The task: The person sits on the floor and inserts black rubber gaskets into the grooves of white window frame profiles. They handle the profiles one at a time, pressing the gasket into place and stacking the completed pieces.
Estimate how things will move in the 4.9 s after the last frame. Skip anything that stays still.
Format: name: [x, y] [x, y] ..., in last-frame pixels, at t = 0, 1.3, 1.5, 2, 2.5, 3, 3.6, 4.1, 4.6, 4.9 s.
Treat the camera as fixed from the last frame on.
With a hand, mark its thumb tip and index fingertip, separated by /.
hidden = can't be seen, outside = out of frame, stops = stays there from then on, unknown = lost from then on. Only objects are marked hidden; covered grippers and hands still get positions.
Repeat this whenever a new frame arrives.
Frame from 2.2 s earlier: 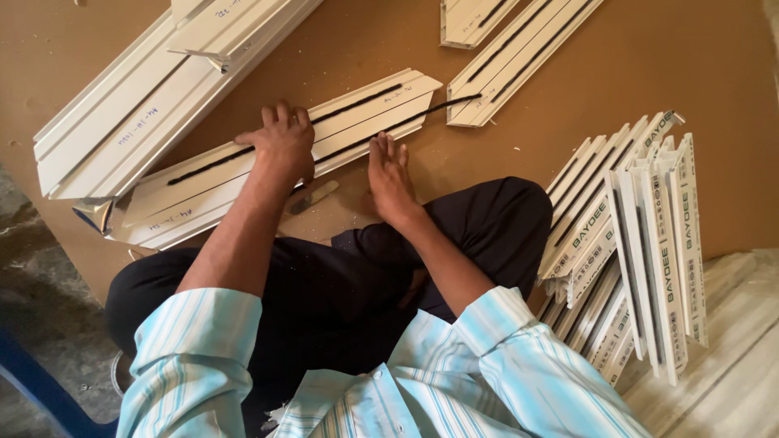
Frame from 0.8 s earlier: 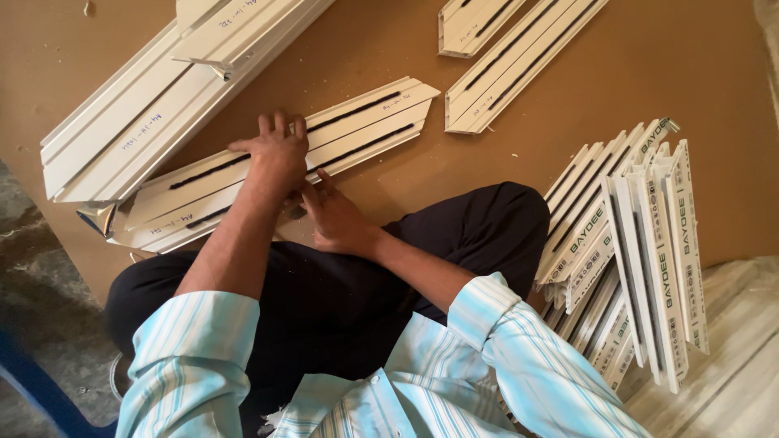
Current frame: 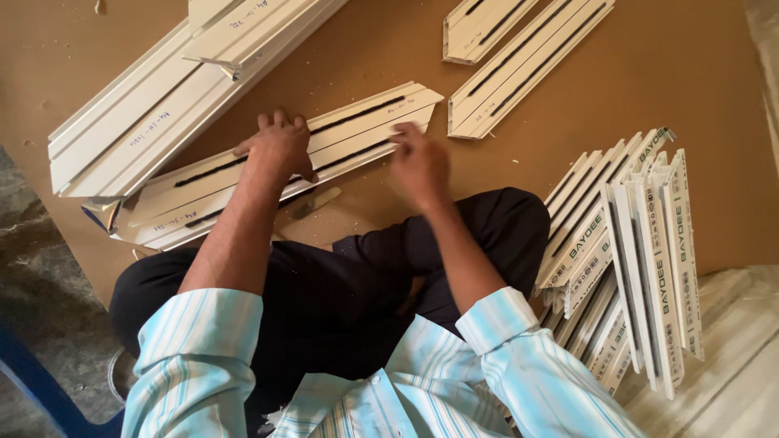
white mitred profile with two black gaskets: [280, 167] [286, 164] [285, 164] [287, 163] [298, 158] [294, 158] [310, 162] [336, 142] [565, 53] [646, 69]
short black gasket strip: [312, 172] [316, 171] [315, 171] [316, 170] [319, 167] [310, 171] [281, 198] [329, 160] [599, 62] [662, 68]
left hand: [313, 184]/[298, 124] [300, 178]/[297, 121] [297, 169]/[296, 121] [297, 167]/[296, 122] [313, 176]/[302, 116] [333, 148]/[316, 105] [379, 234]/[379, 217] [375, 280]/[372, 256] [356, 267]/[351, 247] [349, 258]/[343, 237]
right hand: [398, 146]/[392, 128] [422, 122]/[426, 130] [425, 118]/[428, 128] [428, 114]/[431, 128] [421, 118]/[442, 72] [390, 162]/[351, 98] [386, 176]/[372, 110] [439, 184]/[440, 102] [526, 111]/[636, 52] [596, 79]/[667, 86]

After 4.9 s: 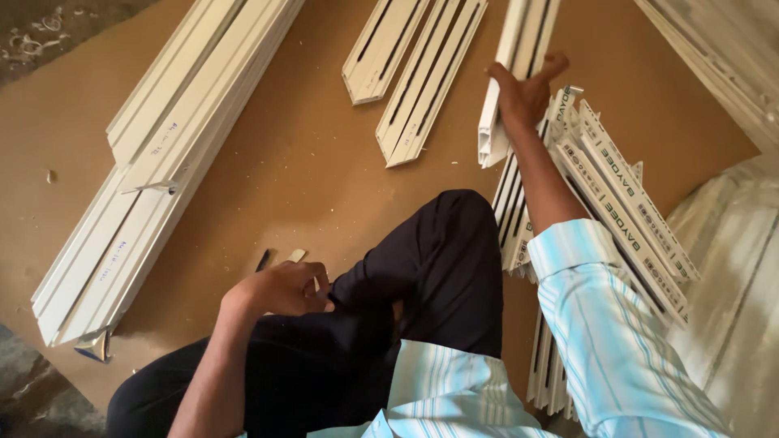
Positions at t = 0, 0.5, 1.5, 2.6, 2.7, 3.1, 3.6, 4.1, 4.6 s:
white mitred profile with two black gaskets: [526, 43] [478, 88] [454, 79] [429, 91] [429, 90] [431, 88] [428, 62] [428, 82] [428, 82]
short black gasket strip: [538, 36] [492, 78] [468, 68] [448, 77] [448, 76] [450, 71] [448, 40] [438, 80] [438, 80]
white mitred profile with empty grooves: [168, 67] [168, 67] [168, 67] [168, 67] [168, 67] [168, 67] [168, 67] [168, 67] [199, 53]
left hand: [328, 307]/[320, 290] [318, 305]/[312, 290] [314, 305]/[304, 287] [314, 307]/[305, 283] [313, 307]/[304, 283] [316, 304]/[306, 279] [265, 224]/[254, 210] [208, 182]/[165, 142] [209, 154]/[130, 76]
right hand: [489, 67]/[552, 48] [445, 118]/[501, 102] [421, 95]/[478, 83] [393, 98]/[447, 67] [389, 99]/[443, 66] [384, 95]/[441, 56] [391, 90]/[431, 36] [338, 213]/[353, 147] [346, 186]/[370, 124]

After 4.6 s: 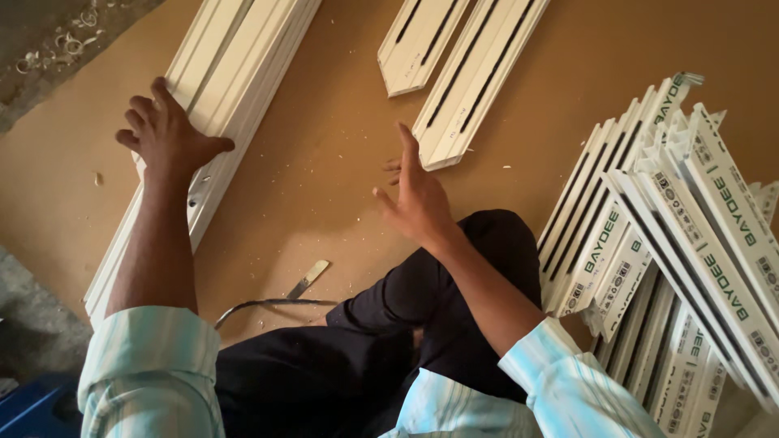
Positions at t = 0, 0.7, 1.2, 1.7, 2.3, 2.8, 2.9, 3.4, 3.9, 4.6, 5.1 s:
white mitred profile with empty grooves: [209, 51] [220, 80] [203, 74] [252, 179] [446, 359] [448, 374] [441, 383] [429, 349] [417, 364] stops
long black-grey gasket strip: [256, 303] [256, 303] [256, 303] [256, 303] [256, 303] [256, 303] [256, 303] [232, 308] [235, 348] [294, 403] outside
left hand: [239, 149]/[157, 71] [230, 153]/[148, 93] [199, 168]/[105, 105] [202, 395]/[83, 331] outside outside/[243, 431] outside/[239, 437] [259, 341]/[229, 331] [173, 358]/[179, 347] outside outside
right hand: [375, 192]/[403, 124] [376, 179]/[402, 112] [378, 170]/[406, 105] [393, 208]/[458, 139] [489, 343]/[402, 302] [459, 387]/[417, 347] [458, 389]/[416, 354] [465, 375]/[409, 319] [412, 394]/[394, 313] [417, 320]/[415, 311] [433, 283]/[420, 271]

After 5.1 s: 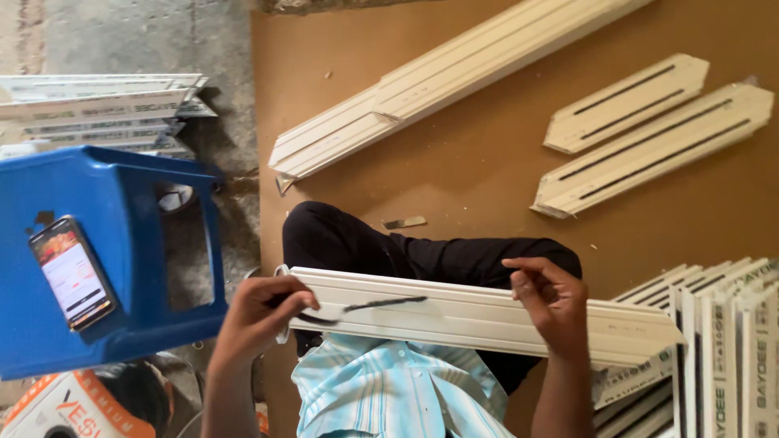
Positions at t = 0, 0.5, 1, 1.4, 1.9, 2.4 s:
long black-grey gasket strip: [347, 309] [370, 293] [404, 327] [406, 337] [437, 349] [456, 341]
left hand: [309, 297]/[316, 303] [408, 303]/[407, 296] [401, 318]/[405, 309] [366, 319]/[377, 314] [359, 337]/[367, 326] [351, 325]/[352, 297]
right hand: [514, 277]/[508, 266] [408, 315]/[406, 262] [436, 349]/[430, 327] [483, 365]/[485, 352] [551, 367]/[554, 361] [591, 367]/[592, 360]

